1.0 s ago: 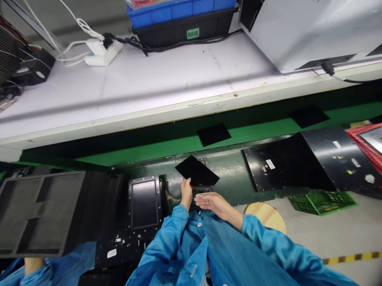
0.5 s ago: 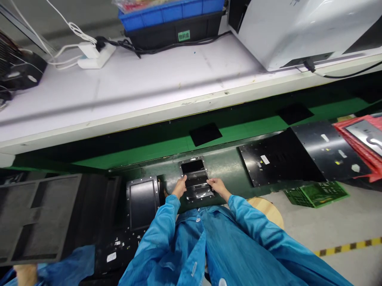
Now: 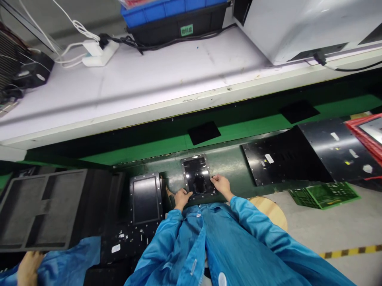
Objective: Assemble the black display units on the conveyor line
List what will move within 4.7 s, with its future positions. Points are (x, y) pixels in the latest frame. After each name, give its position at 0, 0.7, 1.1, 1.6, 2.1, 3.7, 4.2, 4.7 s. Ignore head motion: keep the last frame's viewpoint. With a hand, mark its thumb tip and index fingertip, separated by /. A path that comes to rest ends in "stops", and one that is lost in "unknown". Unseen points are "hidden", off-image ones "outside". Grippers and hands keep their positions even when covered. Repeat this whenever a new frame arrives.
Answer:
black base fixture tray: (198, 180) (199, 172) (200, 181) (190, 173) (178, 170) hidden hidden hidden
black recessed cover plate with white labels: (146, 199) (146, 199) (146, 199) (146, 199) (146, 199) (197, 185) (201, 185) (260, 166)
left hand: (190, 193)/(187, 195) (192, 196)/(187, 197) (187, 190)/(185, 189) (190, 166)/(186, 163) (189, 162)/(185, 160) (184, 182)/(184, 182) unknown
right hand: (212, 181)/(213, 181) (212, 191)/(216, 191) (210, 183)/(212, 181) (204, 162)/(205, 160) unknown

